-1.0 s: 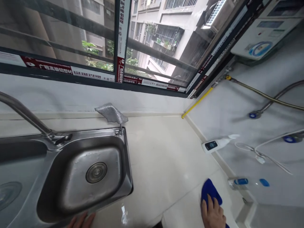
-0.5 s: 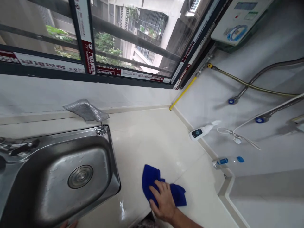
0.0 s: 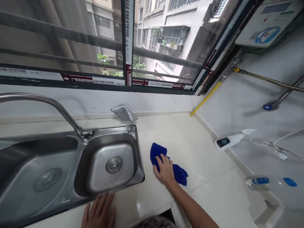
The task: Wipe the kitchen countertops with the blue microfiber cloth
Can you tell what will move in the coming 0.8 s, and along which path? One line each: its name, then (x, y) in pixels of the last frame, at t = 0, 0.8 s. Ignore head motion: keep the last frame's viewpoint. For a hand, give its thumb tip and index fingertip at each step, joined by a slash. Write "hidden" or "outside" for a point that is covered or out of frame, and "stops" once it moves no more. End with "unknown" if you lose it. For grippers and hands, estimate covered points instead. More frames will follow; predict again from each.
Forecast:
blue microfiber cloth: (167, 165) (142, 198)
left hand: (110, 212)/(111, 196) (130, 209)/(128, 190)
right hand: (156, 166)/(156, 157) (137, 191)/(131, 183)

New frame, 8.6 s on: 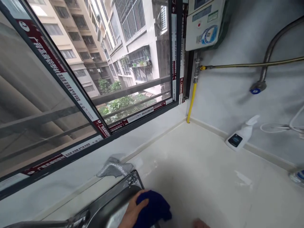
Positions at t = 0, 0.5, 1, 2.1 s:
blue microfiber cloth: (152, 208) (153, 166) (147, 159) outside
left hand: (146, 198)/(147, 192) (150, 166)/(149, 161) (145, 159)/(144, 156) outside/(186, 223)

